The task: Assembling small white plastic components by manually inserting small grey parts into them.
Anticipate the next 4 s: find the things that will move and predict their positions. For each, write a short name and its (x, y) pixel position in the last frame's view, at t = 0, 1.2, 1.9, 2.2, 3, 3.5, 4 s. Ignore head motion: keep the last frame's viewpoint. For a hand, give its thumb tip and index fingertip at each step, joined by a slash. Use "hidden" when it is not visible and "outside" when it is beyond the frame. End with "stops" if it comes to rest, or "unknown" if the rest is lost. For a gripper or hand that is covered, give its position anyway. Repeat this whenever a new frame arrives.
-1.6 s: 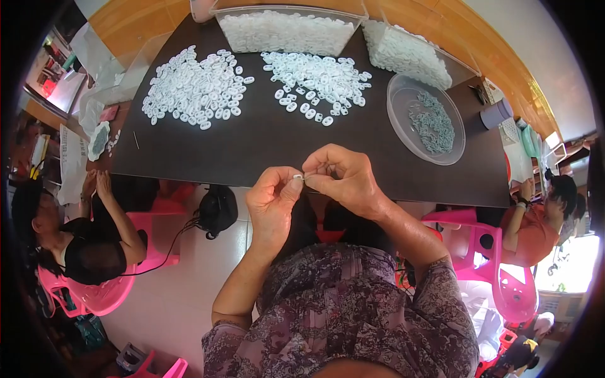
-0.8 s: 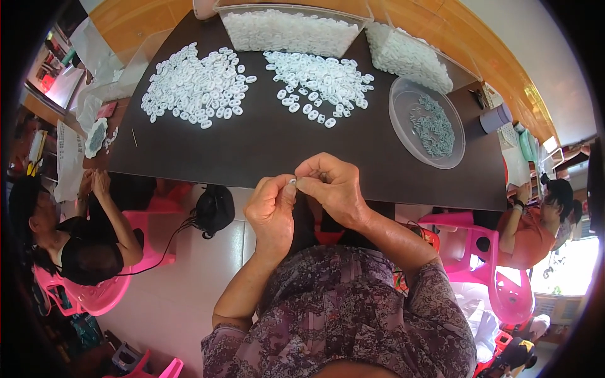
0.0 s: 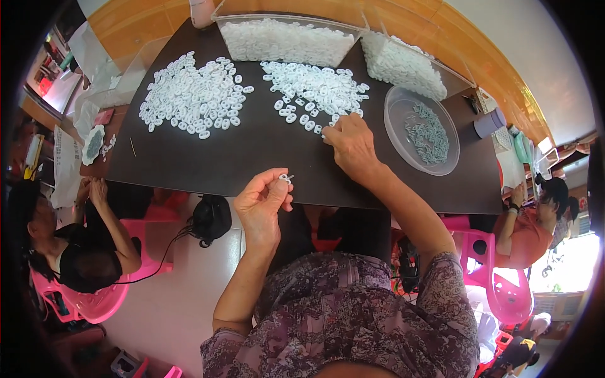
white plastic slider insert: (284, 178) (295, 195) (294, 195) (295, 195) (294, 193) (294, 196) (291, 202)
small grey spring: (291, 177) (298, 189) (296, 190) hidden hidden hidden hidden
white oval plastic shell: (324, 136) (301, 182) (298, 186) (296, 189) (296, 188) (296, 191) (293, 194)
left hand: (283, 179)/(284, 170) (296, 194)/(296, 188) (295, 196)/(291, 179) (294, 194)/(291, 178) (288, 191)/(289, 179) (289, 194)/(289, 183) (288, 196)/(286, 184)
right hand: (331, 137)/(329, 136) (306, 179)/(300, 176) (307, 183)/(301, 179) (304, 186)/(299, 183) (300, 198)/(295, 181) (301, 201)/(297, 184) (301, 199)/(295, 188)

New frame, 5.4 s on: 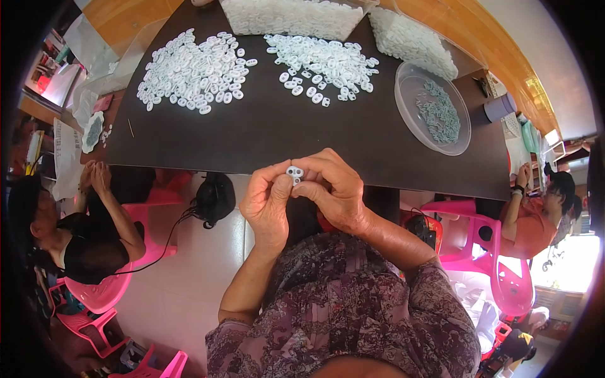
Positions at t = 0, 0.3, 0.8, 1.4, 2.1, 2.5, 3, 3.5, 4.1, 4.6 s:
white plastic slider insert: (296, 180) (293, 182) (292, 182) (293, 180) (293, 182) (295, 181) (298, 180) (316, 170) (437, 92) hidden
white oval plastic shell: (295, 172) (291, 175) (289, 175) (290, 175) (291, 178) (293, 178) (297, 178) (316, 169) (437, 92) hidden
left hand: (287, 177)/(287, 165) (283, 181)/(281, 165) (284, 182)/(281, 166) (283, 182)/(283, 168) (284, 182)/(286, 171) (286, 181)/(286, 173) (290, 178)/(291, 173) (299, 169)/(306, 161) (309, 109)/(317, 102) (321, 126)/(321, 124)
right hand: (299, 186)/(295, 165) (296, 187)/(293, 165) (296, 186)/(291, 165) (297, 183)/(292, 164) (295, 181)/(296, 167) (296, 183)/(297, 168) (300, 182)/(302, 170) (320, 173)/(323, 160) (442, 97)/(443, 89) (450, 30)/(452, 25)

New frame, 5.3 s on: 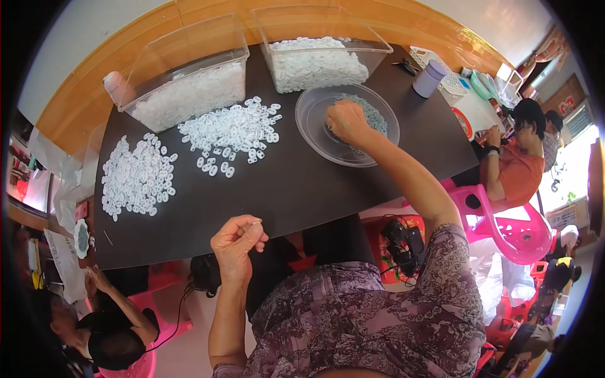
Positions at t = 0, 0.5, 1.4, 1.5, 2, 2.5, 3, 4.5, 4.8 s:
white plastic slider insert: (257, 223) (257, 225) (258, 229) (258, 229) (256, 233) (254, 236) (250, 238) stops
small grey spring: hidden hidden (276, 210) (271, 217) (262, 232) (260, 233) (255, 235) (247, 234) (243, 229)
left hand: (257, 224)/(256, 220) (253, 223)/(253, 216) (250, 228)/(256, 225) (250, 228)/(255, 224) (255, 235)/(257, 229) (253, 238)/(255, 233) (250, 240)/(253, 236) (241, 239)/(243, 232) (244, 240)/(243, 233)
right hand: (330, 118)/(333, 119) (333, 115)/(337, 114) (283, 210)/(277, 204) (279, 215)/(274, 210) (268, 232)/(265, 225) (266, 236)/(261, 228) (260, 239)/(255, 230) (254, 234)/(248, 228) (254, 233)/(253, 233)

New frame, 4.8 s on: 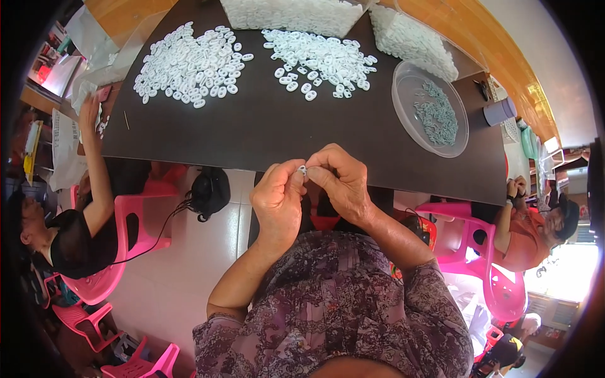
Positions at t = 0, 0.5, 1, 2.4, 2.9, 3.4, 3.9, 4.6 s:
white plastic slider insert: (302, 169) (302, 157) (288, 140) (292, 147) (293, 145) (292, 149) (299, 156) (295, 158)
small grey spring: (303, 160) (299, 150) (296, 140) (300, 147) (300, 143) (299, 146) (306, 155) (301, 157)
white oval plastic shell: (311, 95) (311, 95) (313, 103) (314, 147) (314, 153) (314, 151) (316, 145) (305, 151)
left hand: (302, 171)/(304, 163) (299, 158)/(301, 150) (286, 141)/(289, 134) (288, 146)/(291, 137) (290, 147)/(293, 134) (290, 151)/(292, 139) (296, 159)/(296, 147) (293, 161)/(293, 151)
right hand: (313, 169)/(311, 169) (314, 155)/(313, 153) (324, 102)/(315, 99) (321, 146)/(316, 142) (317, 156)/(307, 148) (318, 151)/(309, 142) (322, 146)/(316, 137) (313, 151)/(309, 143)

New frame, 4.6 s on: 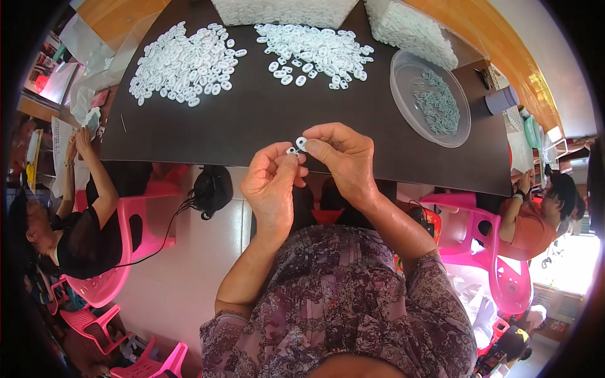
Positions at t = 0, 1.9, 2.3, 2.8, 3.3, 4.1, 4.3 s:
white plastic slider insert: (292, 151) (298, 160) (297, 163) (294, 167) (293, 167) (287, 171) (287, 173)
white oval plastic shell: (302, 144) (297, 154) (295, 157) (294, 160) (292, 160) (286, 165) (286, 167)
left hand: (290, 154)/(290, 145) (291, 158)/(291, 144) (291, 163)/(291, 147) (284, 163)/(289, 152) (288, 167)/(288, 147) (277, 174)/(280, 157) (277, 174)/(278, 158)
right hand: (310, 144)/(306, 136) (304, 165)/(302, 148) (303, 168)/(302, 151) (300, 169)/(298, 153) (301, 171)/(298, 151) (292, 173)/(290, 152) (290, 173)/(289, 153)

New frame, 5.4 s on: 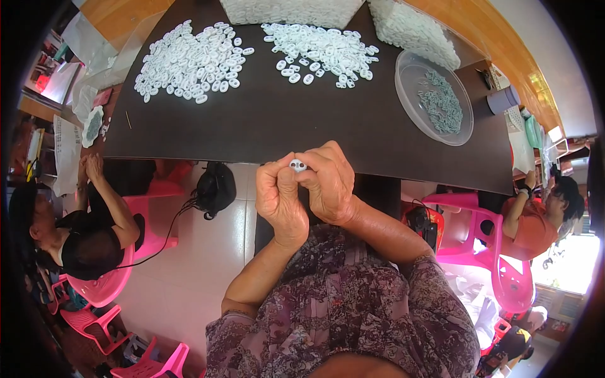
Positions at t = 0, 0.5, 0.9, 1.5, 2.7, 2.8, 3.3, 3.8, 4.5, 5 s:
white plastic slider insert: (299, 168) (301, 160) (296, 158) (298, 175) (441, 6) (446, 1) hidden hidden hidden hidden
white oval plastic shell: (298, 165) (301, 158) (296, 157) (298, 174) (441, 6) (446, 1) hidden hidden hidden hidden
white plastic slider insert: (340, 85) (340, 85) (340, 85) (340, 85) (340, 85) (340, 85) (340, 85) (333, 94) (322, 108) (312, 139)
left hand: (286, 172)/(290, 161) (290, 162)/(294, 156) (285, 160)/(291, 156) (286, 178)/(291, 169) (405, 355)/outside (442, 355)/outside (451, 353)/outside (418, 357)/outside (306, 145)/(303, 134) (309, 145)/(306, 135)
right hand: (296, 170)/(301, 159) (296, 164)/(305, 152) (296, 159)/(301, 148) (293, 178)/(300, 162) (442, 25)/(443, 20) (447, 4)/outside (379, 44)/(378, 36) (321, 77)/(324, 75) (324, 101)/(325, 107) (319, 133)/(320, 133)

